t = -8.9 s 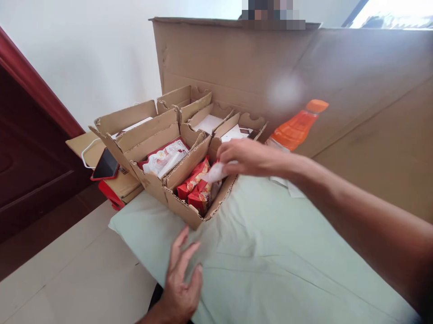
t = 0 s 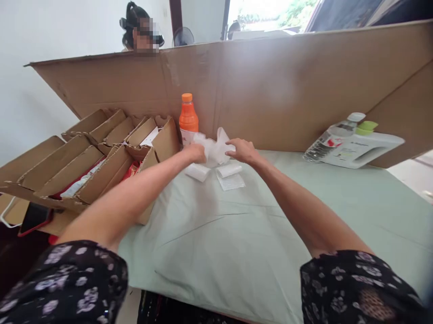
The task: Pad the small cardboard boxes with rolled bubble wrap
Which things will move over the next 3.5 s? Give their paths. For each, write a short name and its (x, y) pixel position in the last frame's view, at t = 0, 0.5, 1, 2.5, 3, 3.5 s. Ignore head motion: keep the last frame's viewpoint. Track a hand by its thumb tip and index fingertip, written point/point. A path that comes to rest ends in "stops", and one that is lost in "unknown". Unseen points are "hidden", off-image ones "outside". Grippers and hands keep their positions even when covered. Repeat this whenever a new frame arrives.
left hand: (206, 156)/(209, 151) (199, 190)/(194, 175) (214, 180)/(216, 175) (225, 201)/(222, 189) (195, 267)/(199, 248) (124, 206)/(130, 203)
right hand: (227, 144)/(228, 141) (251, 196)/(248, 188) (252, 198)/(249, 192) (241, 175)/(238, 172) unknown

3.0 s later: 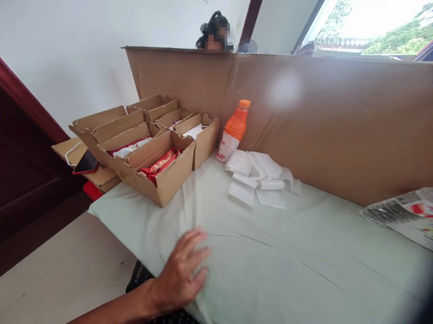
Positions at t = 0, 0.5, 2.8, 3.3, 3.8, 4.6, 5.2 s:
small cardboard box with red snack bags: (162, 168) (163, 165) (261, 234) (251, 221) (284, 255) (265, 208) (265, 208)
left hand: (202, 269)/(213, 253) (160, 182)/(164, 181) (211, 253)/(208, 220) (214, 246)/(203, 217) unknown

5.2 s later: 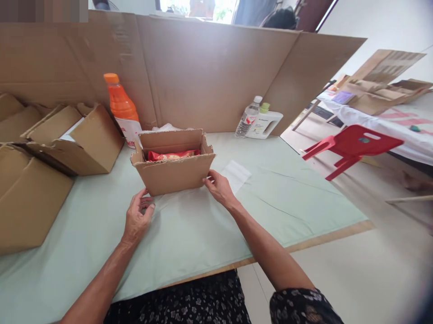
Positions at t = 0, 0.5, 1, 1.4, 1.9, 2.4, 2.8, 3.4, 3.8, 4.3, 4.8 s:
bubble wrap sheet: (235, 176) (232, 181) (212, 250) (206, 256) (203, 249) (202, 246) (196, 256) (185, 255) (164, 264) (166, 268) (163, 264)
left hand: (152, 203)/(147, 189) (151, 207)/(147, 193) (194, 265)/(201, 245) (192, 254)/(188, 238) (189, 244)/(189, 225) (191, 254)/(193, 235) (187, 251)/(192, 238) (173, 257)/(173, 241) (176, 271)/(179, 255) (172, 268)/(179, 255) (179, 270)/(163, 238)
right hand: (203, 179)/(200, 174) (232, 192)/(227, 191) (212, 252)/(204, 253) (220, 264)/(212, 236) (219, 252)/(214, 238) (211, 260)/(202, 256) (211, 256)/(205, 245) (202, 249)/(196, 244) (183, 268)/(176, 266) (184, 258)/(180, 243) (177, 253)/(179, 251)

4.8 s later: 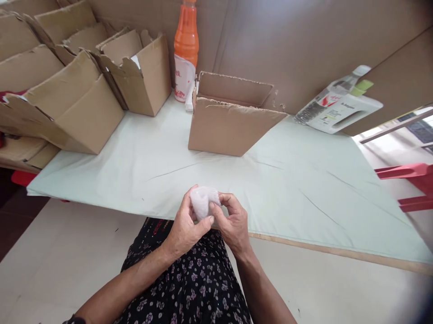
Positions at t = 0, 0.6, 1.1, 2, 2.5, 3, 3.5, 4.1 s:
bubble wrap sheet: (204, 202) (204, 201) (202, 198) (205, 181) (203, 186) (203, 199) (194, 191) (212, 192)
left hand: (214, 215)/(200, 187) (199, 200)/(203, 196) (201, 200)/(205, 195) (197, 196)/(197, 187) (202, 195)/(199, 186) (205, 202)/(201, 188) (200, 196)/(193, 180) (208, 186)/(204, 181)
right hand: (213, 202)/(214, 202) (221, 197)/(220, 193) (208, 205)/(211, 189) (196, 207)/(191, 195) (202, 207)/(200, 196) (217, 203)/(219, 189) (199, 212)/(199, 193) (218, 197)/(214, 194)

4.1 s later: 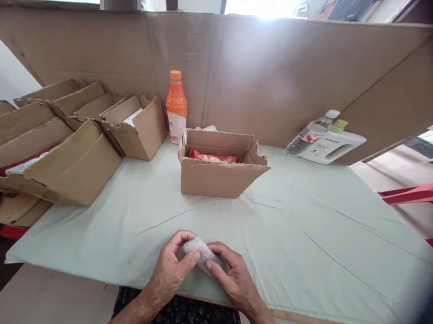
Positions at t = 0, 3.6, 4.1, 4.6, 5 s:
small cardboard box with red snack bags: (219, 165) hidden (394, 173) (384, 173) (384, 173)
left hand: (196, 246)/(193, 237) (200, 242)/(207, 231) (195, 244)/(205, 234) (198, 243)/(206, 234) (199, 247)/(208, 243)

